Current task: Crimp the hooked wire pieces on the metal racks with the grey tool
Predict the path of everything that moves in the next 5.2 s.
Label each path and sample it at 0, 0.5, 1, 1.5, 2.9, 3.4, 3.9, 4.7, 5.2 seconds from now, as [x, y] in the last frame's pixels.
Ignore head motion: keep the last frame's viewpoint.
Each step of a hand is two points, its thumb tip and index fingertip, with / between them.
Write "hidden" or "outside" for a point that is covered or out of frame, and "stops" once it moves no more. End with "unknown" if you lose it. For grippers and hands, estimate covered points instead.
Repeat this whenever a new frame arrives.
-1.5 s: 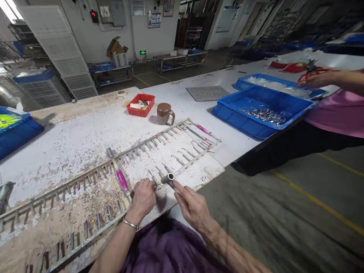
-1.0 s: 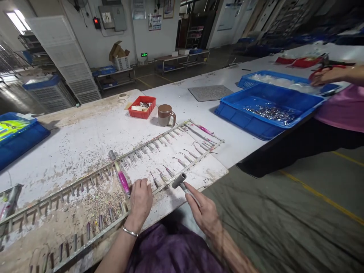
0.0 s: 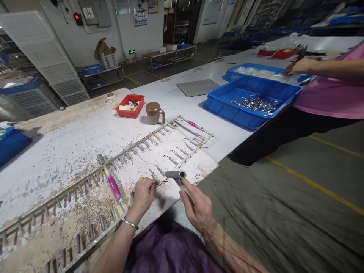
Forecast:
grey T-shaped pipe hammer: [177, 177] [164, 183] [171, 178] [171, 180] [174, 178] [170, 178] [181, 172] [166, 178] [176, 173]
right hand: [181, 194]/[176, 179] [177, 193]/[169, 181] [178, 193]/[171, 179] [181, 191]/[174, 179] [181, 190]/[174, 178] [180, 190]/[172, 178] [185, 187]/[181, 174] [178, 187]/[170, 177] [183, 188]/[178, 175]

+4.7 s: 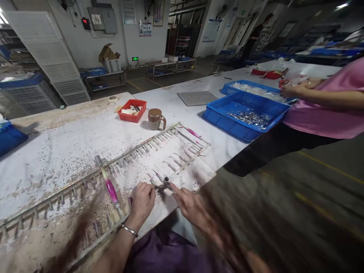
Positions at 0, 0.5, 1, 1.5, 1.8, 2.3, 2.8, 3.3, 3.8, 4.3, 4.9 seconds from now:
grey T-shaped pipe hammer: [166, 183] [177, 178] [170, 186] [170, 188] [168, 187] [175, 185] [172, 182] [173, 185] [167, 182] [160, 186] [169, 180]
left hand: [152, 187]/[155, 190] [151, 187]/[154, 190] [152, 186]/[155, 190] [152, 186]/[154, 190] [152, 186]/[154, 190] [151, 185]/[154, 183] [149, 188]/[155, 188] [144, 193]/[153, 188] [146, 192]/[153, 191] stops
right hand: [177, 193]/[170, 182] [183, 194]/[179, 180] [179, 200]/[173, 187] [179, 200]/[173, 187] [177, 198]/[172, 186] [181, 199]/[177, 187] [179, 196]/[174, 184] [180, 197]/[175, 185] [173, 197]/[169, 183] [171, 197]/[164, 185] [174, 196]/[167, 183]

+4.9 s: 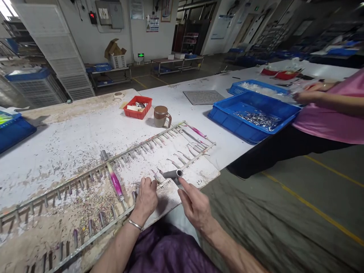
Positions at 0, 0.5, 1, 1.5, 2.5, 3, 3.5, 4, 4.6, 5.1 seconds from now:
grey T-shaped pipe hammer: [174, 176] [164, 185] [169, 187] [184, 180] [188, 180] [182, 178] [176, 175] [188, 173] [184, 171] [187, 175]
left hand: [150, 187]/[156, 187] [151, 188]/[156, 186] [150, 187]/[156, 184] [155, 180]/[153, 185] [161, 177]/[164, 177] [162, 178]/[165, 181] stops
right hand: [178, 192]/[171, 179] [174, 195]/[167, 185] [176, 199]/[170, 187] [188, 189]/[186, 182] [193, 190]/[190, 182] [185, 190]/[181, 177] [184, 187]/[180, 174] [188, 189]/[184, 175] [190, 187]/[187, 173] [187, 188]/[182, 174]

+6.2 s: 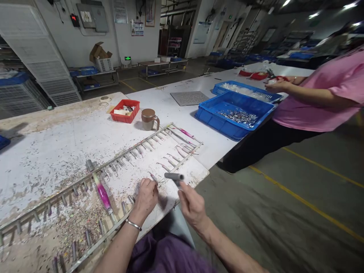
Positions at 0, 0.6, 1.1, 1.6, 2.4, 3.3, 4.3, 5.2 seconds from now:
grey T-shaped pipe hammer: [175, 178] [178, 172] [164, 179] [173, 175] [181, 174] [169, 175] [167, 178] [174, 176]

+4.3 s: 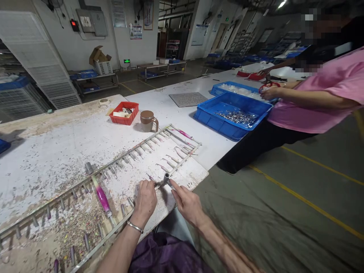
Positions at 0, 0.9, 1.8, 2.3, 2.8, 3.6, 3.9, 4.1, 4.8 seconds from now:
grey T-shaped pipe hammer: [166, 180] [173, 177] hidden hidden [175, 176] stops
long metal hook rack with pink crossbars: [101, 196] [102, 196] [104, 202] [104, 200] [103, 201] [58, 224] [58, 227] stops
left hand: [150, 186]/[155, 185] [151, 188]/[156, 188] [150, 196]/[155, 191] [132, 197]/[123, 194] [105, 196]/[100, 199] [62, 218]/[58, 224] [67, 211]/[66, 223] [106, 213]/[110, 221] [131, 205]/[134, 205]

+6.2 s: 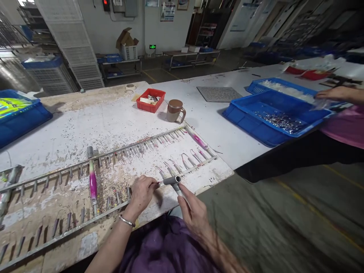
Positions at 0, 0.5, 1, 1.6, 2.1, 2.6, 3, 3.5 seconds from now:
grey T-shaped pipe hammer: [173, 182] [176, 183] [171, 183] [172, 182] [181, 185] [172, 189] [172, 183] [179, 187]
right hand: [181, 197]/[177, 183] [183, 198]/[179, 184] [178, 197]/[174, 183] [180, 196]/[175, 181] [185, 198]/[184, 185] [181, 199]/[174, 186] [181, 196]/[175, 180] [182, 200]/[175, 185]

